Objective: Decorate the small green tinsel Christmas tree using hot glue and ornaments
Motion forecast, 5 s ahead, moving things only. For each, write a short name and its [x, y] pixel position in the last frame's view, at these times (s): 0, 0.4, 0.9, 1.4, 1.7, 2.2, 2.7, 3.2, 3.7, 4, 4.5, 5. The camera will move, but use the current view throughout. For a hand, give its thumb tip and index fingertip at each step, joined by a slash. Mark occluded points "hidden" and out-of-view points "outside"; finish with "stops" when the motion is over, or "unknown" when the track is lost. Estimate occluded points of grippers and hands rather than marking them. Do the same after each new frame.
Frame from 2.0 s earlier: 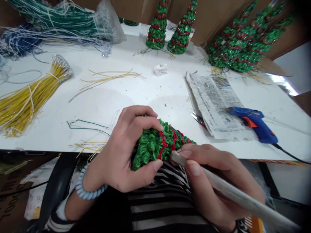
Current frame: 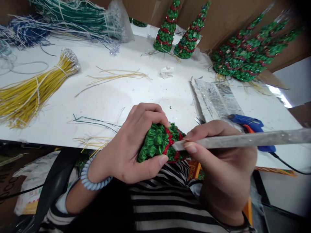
tape-wrapped metal craft blade: [241, 140] [233, 129] [225, 121] [226, 125] [243, 133] [250, 145] [250, 149] [249, 126] [245, 108] [235, 105] [212, 105] [252, 144]
left hand: [167, 159]/[174, 130] [167, 159]/[175, 131] [169, 157]/[174, 129] [171, 158]/[176, 129] [171, 158]/[175, 129] [172, 158]/[174, 128] [172, 157]/[175, 128] [172, 156]/[176, 128] [172, 154]/[173, 126] stops
right hand: [181, 141]/[185, 143] [180, 136]/[185, 139] [179, 130]/[184, 135] [185, 132]/[190, 134] [188, 135]/[196, 137] [184, 143]/[190, 148] [185, 138]/[188, 149] [180, 132]/[188, 143] [177, 123]/[185, 135] [174, 120]/[183, 132] [169, 124]/[182, 127] [189, 133]/[193, 145]

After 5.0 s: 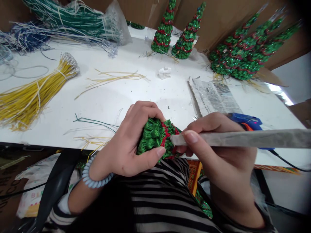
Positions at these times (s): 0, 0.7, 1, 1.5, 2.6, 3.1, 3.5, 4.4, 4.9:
small green Christmas tree with red garland: [161, 138] [161, 138] [162, 139] [162, 140] [167, 136] [161, 135] [166, 136] [164, 139] [165, 140]
tape-wrapped metal craft blade: [241, 139] [231, 106] [214, 106] [202, 108] [248, 142] [253, 141] [259, 152] [239, 162] [232, 184]
left hand: [167, 151]/[168, 124] [167, 150]/[169, 125] [167, 151]/[169, 126] [167, 153]/[170, 125] [169, 137]/[172, 140] [138, 103]/[134, 86] [168, 138]/[174, 115] [166, 144]/[173, 128] [166, 143]/[172, 128]
right hand: [182, 131]/[187, 143] [172, 120]/[179, 132] [169, 121]/[178, 131] [168, 126]/[176, 127] [199, 132]/[200, 134] [212, 131]/[207, 136] [203, 140]/[200, 137] [182, 145]/[183, 149] [177, 157]/[177, 156]

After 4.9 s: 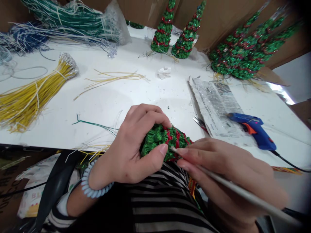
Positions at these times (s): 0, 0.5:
tape-wrapped metal craft blade: [233, 188] [223, 194]
right hand: [177, 159]/[177, 159] [178, 169]/[178, 165]

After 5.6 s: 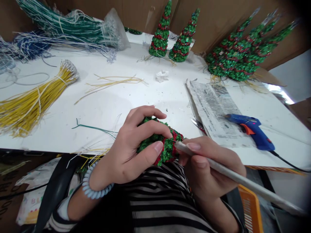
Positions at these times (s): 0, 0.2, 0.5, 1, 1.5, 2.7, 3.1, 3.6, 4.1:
small green Christmas tree with red garland: [163, 144] [162, 142] [158, 140] [155, 141] [154, 138] [157, 139] [157, 136] [153, 131] [152, 133]
tape-wrapped metal craft blade: hidden [234, 175] [233, 173] [235, 173] [236, 172] [242, 173] [200, 156] [196, 155] [197, 141]
left hand: [161, 144]/[172, 139] [164, 142]/[169, 127] [169, 143]/[170, 135] [147, 117]/[151, 127] [138, 108]/[130, 114] [145, 158]/[136, 121] [139, 149]/[137, 120] [146, 109]/[143, 95] [143, 113]/[139, 106]

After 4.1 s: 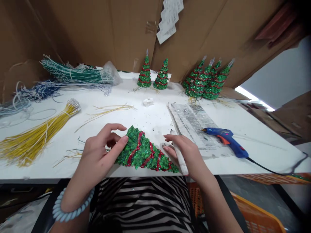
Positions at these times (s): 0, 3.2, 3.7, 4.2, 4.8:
tape-wrapped metal craft blade: [179, 155] [166, 136] stops
single yellow LED wire: hidden hidden [160, 188] [211, 205] [228, 226]

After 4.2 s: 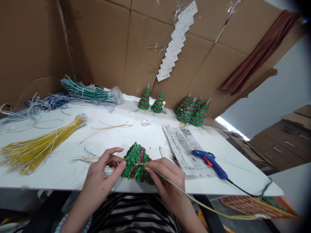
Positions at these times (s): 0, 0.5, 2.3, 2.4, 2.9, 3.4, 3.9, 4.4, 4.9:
single yellow LED wire: [197, 201] [207, 214] [171, 180] [165, 178] [125, 157] [113, 157] [105, 154] [101, 156] [96, 159]
left hand: [123, 161]/[122, 152] [124, 163]/[128, 156] [135, 161]/[128, 169] [132, 159]/[126, 168] [101, 147]/[96, 153] [74, 139]/[81, 146] [129, 154]/[126, 160] [132, 156]/[122, 171] [134, 157]/[127, 172]
right hand: [150, 168]/[144, 168] [152, 172]/[145, 174] [139, 169]/[141, 166] [140, 169]/[141, 166] [142, 168]/[140, 164] [146, 165]/[140, 165] [151, 165]/[143, 159] [147, 167]/[143, 168] [146, 167]/[141, 165]

